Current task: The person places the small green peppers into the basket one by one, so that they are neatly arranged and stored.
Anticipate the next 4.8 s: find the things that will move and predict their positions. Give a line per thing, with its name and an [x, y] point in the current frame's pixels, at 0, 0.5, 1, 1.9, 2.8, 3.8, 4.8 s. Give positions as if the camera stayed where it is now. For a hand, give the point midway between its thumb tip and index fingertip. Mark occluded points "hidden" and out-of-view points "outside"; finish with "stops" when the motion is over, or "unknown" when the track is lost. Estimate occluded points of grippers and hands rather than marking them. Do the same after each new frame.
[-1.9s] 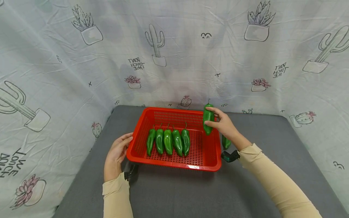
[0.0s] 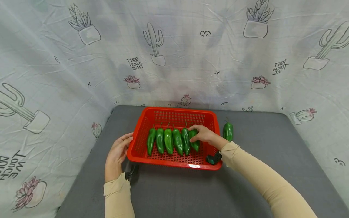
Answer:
right hand: [187, 136] [189, 138] [190, 139] [188, 141] [194, 123] [223, 119] [223, 130]

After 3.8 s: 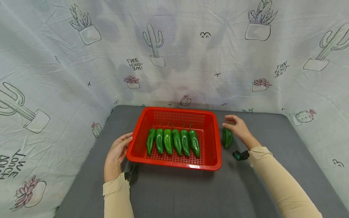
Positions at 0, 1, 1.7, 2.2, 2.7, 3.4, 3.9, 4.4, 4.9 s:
green pepper: [227, 136] [227, 137] [227, 134] [227, 124] [216, 118] [203, 124] [201, 132] [202, 138] [202, 140]
right hand: [223, 121] [222, 131] [224, 129] [223, 119] [212, 113] [198, 120] [195, 128] [195, 134] [196, 136]

